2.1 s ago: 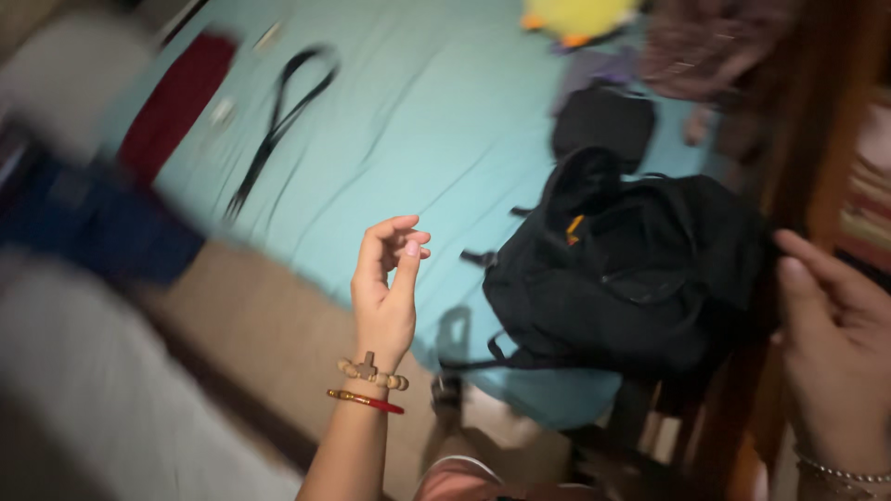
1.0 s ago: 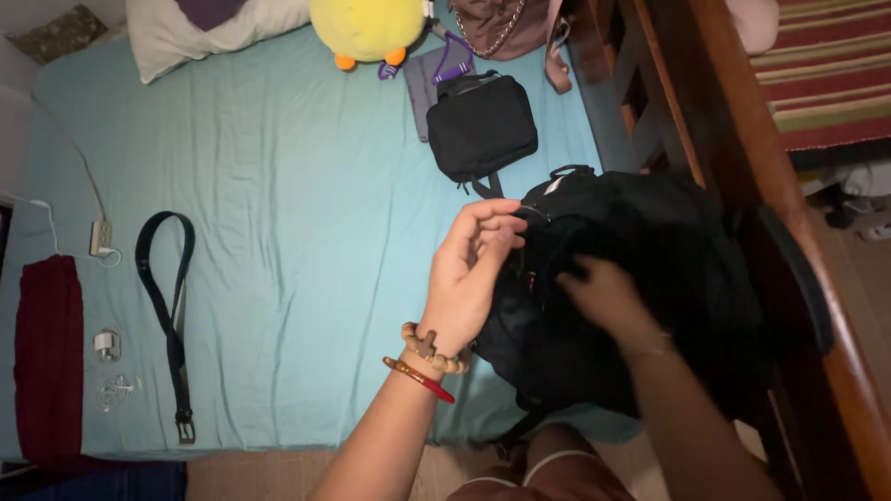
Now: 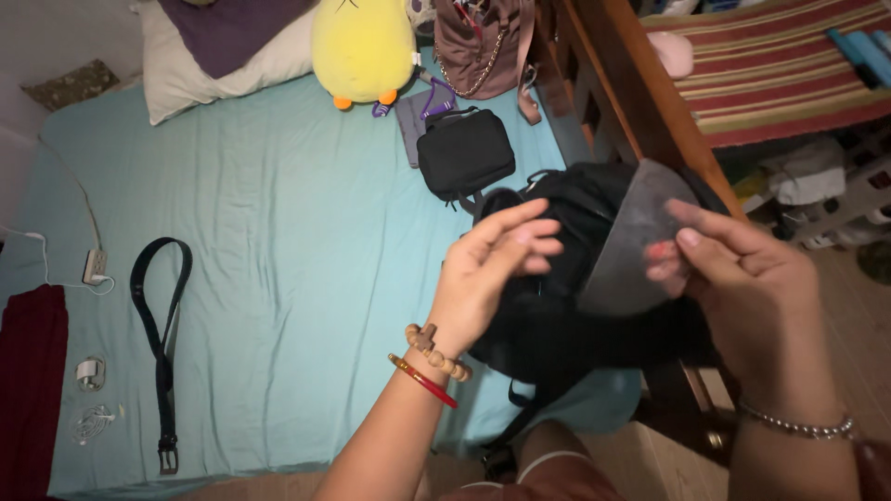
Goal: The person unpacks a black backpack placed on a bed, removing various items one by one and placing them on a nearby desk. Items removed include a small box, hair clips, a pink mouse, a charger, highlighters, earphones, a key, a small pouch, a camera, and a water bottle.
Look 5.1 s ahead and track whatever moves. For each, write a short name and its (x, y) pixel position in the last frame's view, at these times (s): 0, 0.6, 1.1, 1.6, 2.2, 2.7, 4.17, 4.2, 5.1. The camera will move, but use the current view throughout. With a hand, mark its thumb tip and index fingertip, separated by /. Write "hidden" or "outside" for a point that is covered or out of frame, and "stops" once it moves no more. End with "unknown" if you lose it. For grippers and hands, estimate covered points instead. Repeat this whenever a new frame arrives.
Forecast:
clear plastic protractor: (638, 239) (718, 329) outside outside outside outside hidden hidden hidden
left hand: (524, 236)/(540, 206) (670, 338)/(666, 279) outside outside outside (889, 35)/(872, 26) outside/(857, 174) outside/(856, 202) outside
right hand: (688, 236)/(672, 215) (749, 384)/(740, 319) outside outside outside outside outside outside (629, 327)/(561, 313)

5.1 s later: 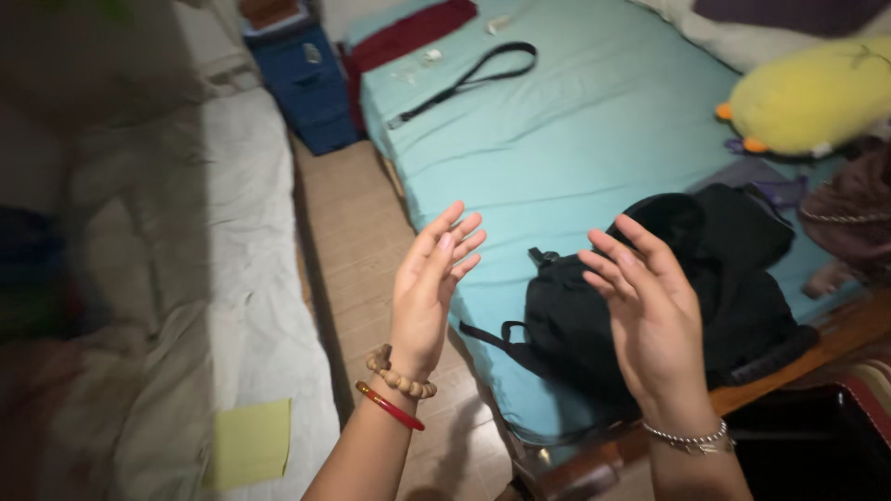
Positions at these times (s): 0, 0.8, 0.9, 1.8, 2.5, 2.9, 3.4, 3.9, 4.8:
black backpack: (654, 303) (654, 303) (654, 303) (654, 303) (629, 310) (632, 301) (629, 324) (624, 279) (624, 279)
black wristwatch: hidden hidden hidden hidden hidden hidden hidden (656, 149) (552, 228)
left hand: (444, 243)/(460, 212) (494, 97)/(520, 98) (505, 92)/(532, 93) (594, 216)/(640, 208) (555, 189)/(552, 197) (557, 187)/(552, 197) (550, 185)/(546, 193) (587, 150)/(662, 139) (585, 195)/(618, 215)
right hand: (630, 258)/(620, 224) (560, 168)/(581, 161) (557, 168)/(578, 163) (658, 297)/(685, 310) (631, 282)/(647, 283) (625, 261)/(636, 261) (592, 270)/(626, 265) (631, 174)/(677, 174) (507, 275)/(532, 286)

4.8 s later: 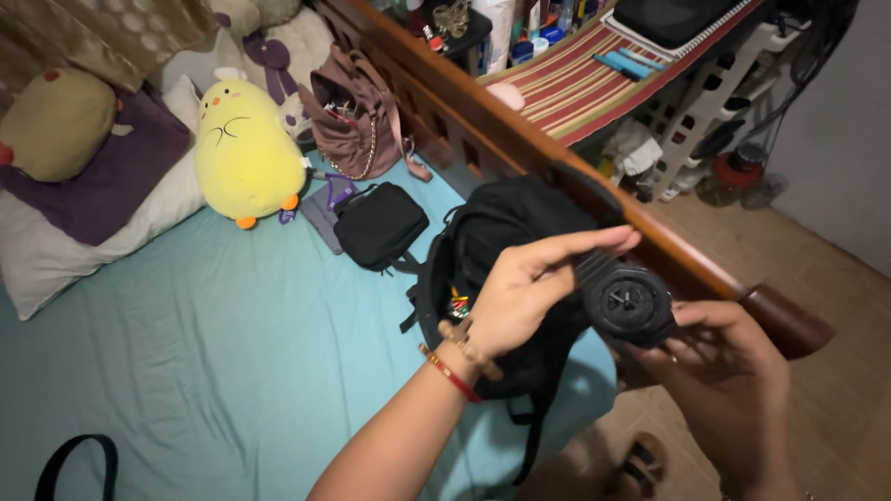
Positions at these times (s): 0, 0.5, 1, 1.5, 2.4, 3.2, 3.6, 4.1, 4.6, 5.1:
black wristwatch: (626, 301) outside outside (655, 29) (538, 143) (540, 124) stops
left hand: (586, 270)/(619, 234) outside outside (694, 39)/(679, 24) (557, 139)/(532, 145) (565, 110)/(541, 125) (643, 132)/(601, 152) (642, 335)/(592, 376) (476, 418)/(401, 443) (368, 416)/(321, 396)
right hand: (649, 355)/(674, 319) outside outside (663, 31)/(644, 34) (535, 139)/(526, 143) (536, 100)/(525, 101) (584, 84)/(565, 85) (588, 182)/(562, 183) (516, 199)/(485, 191) (463, 229)/(447, 216)

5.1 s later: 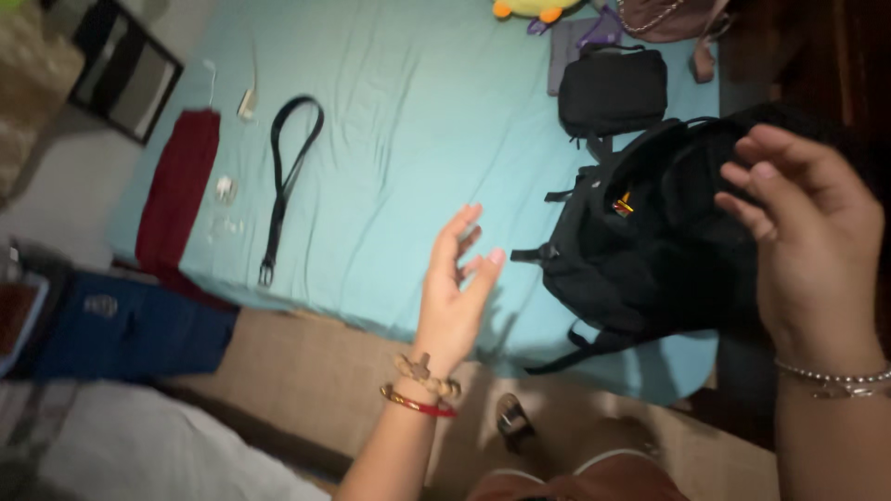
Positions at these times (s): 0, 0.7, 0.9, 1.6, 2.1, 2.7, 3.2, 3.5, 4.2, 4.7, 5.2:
black backpack: (668, 237) (681, 250) (684, 255) (707, 253) (692, 259) (706, 254) (698, 255) (685, 248) (665, 273) (683, 260) (679, 258)
left hand: (493, 252)/(471, 205) (584, 242)/(553, 196) (543, 243)/(543, 208) (556, 232)/(568, 198) (725, 280)/(733, 254) (713, 221)/(703, 222) (603, 273)/(610, 260) (612, 273)/(625, 258) (578, 292)/(588, 285) (698, 177)/(733, 145) (685, 157)/(691, 152)
right hand: (759, 166)/(756, 136) (621, 218)/(612, 208) (646, 218)/(636, 214) (641, 229)/(635, 216) (724, 332)/(719, 324) (742, 304)/(778, 305) (632, 325)/(639, 321) (633, 277)/(635, 263) (642, 202)/(650, 191) (740, 149)/(756, 151) (742, 206)/(754, 216)

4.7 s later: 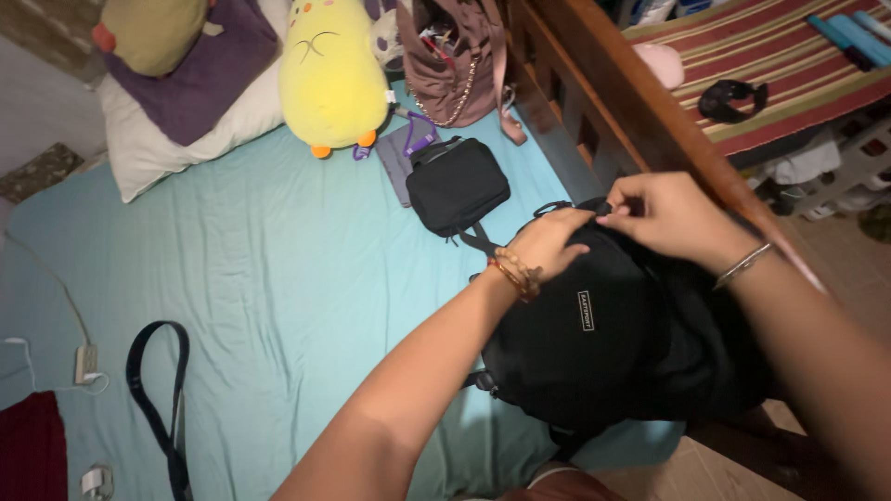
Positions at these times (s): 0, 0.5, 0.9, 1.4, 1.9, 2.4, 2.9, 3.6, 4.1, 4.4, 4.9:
black backpack: (620, 320) (615, 320) (618, 322) (605, 299) (631, 310) (619, 314) (622, 331) (562, 332) (561, 338) (564, 334) (588, 348)
left hand: (585, 247)/(595, 211) (563, 231)/(565, 223) (599, 257)/(614, 249) (563, 220)/(571, 211) (602, 288)/(613, 289) (585, 305)/(595, 307) (576, 389)/(577, 386) (510, 432)/(512, 421) (512, 439)/(510, 432) (514, 434)/(512, 430) (539, 270)/(557, 245)
right hand: (604, 220)/(617, 215) (638, 270)/(653, 275) (637, 268)/(637, 257) (668, 378)/(658, 366) (613, 437)/(596, 419) (562, 463)/(559, 458) (597, 160)/(593, 155) (533, 258)/(551, 251) (535, 263)/(535, 259) (542, 246)/(553, 242) (585, 251)/(581, 241)

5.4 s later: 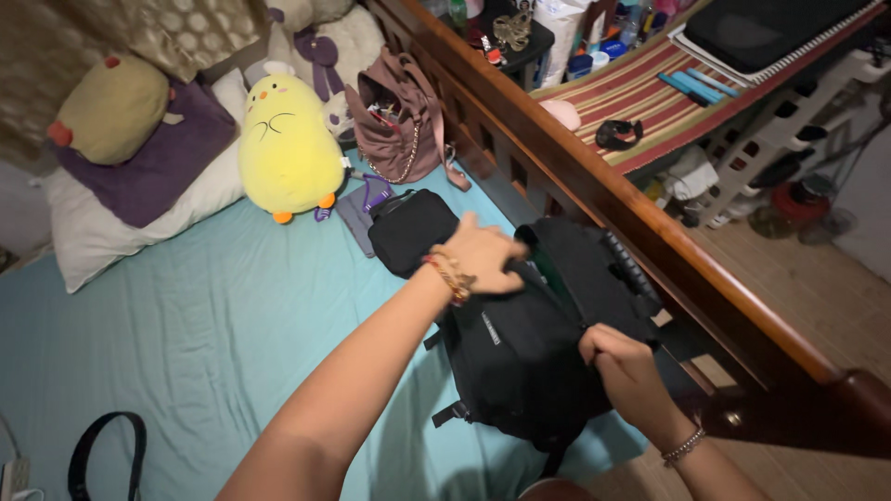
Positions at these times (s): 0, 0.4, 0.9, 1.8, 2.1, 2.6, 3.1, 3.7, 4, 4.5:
black backpack: (546, 334) (550, 326) (559, 324) (531, 324) (542, 316) (550, 309) (534, 330) stops
black and white water bottle: (482, 226) (482, 226) (482, 226) (482, 226) (489, 256) (509, 223) (574, 148) outside (855, 412) outside
left hand: (518, 289)/(525, 269) (524, 321)/(521, 309) (527, 385)/(522, 373) (487, 410)/(466, 409) (489, 425)/(464, 432) (486, 409)/(470, 412) (506, 393)/(454, 315) (472, 407)/(489, 327) (563, 386)/(562, 315) outside
right hand: (600, 343)/(598, 353) (608, 395)/(621, 424) (582, 426)/(599, 444) (543, 210)/(545, 175) (479, 272)/(495, 235) (500, 233)/(535, 177) (569, 141)/(631, 66) (825, 418)/(824, 321) outside outside

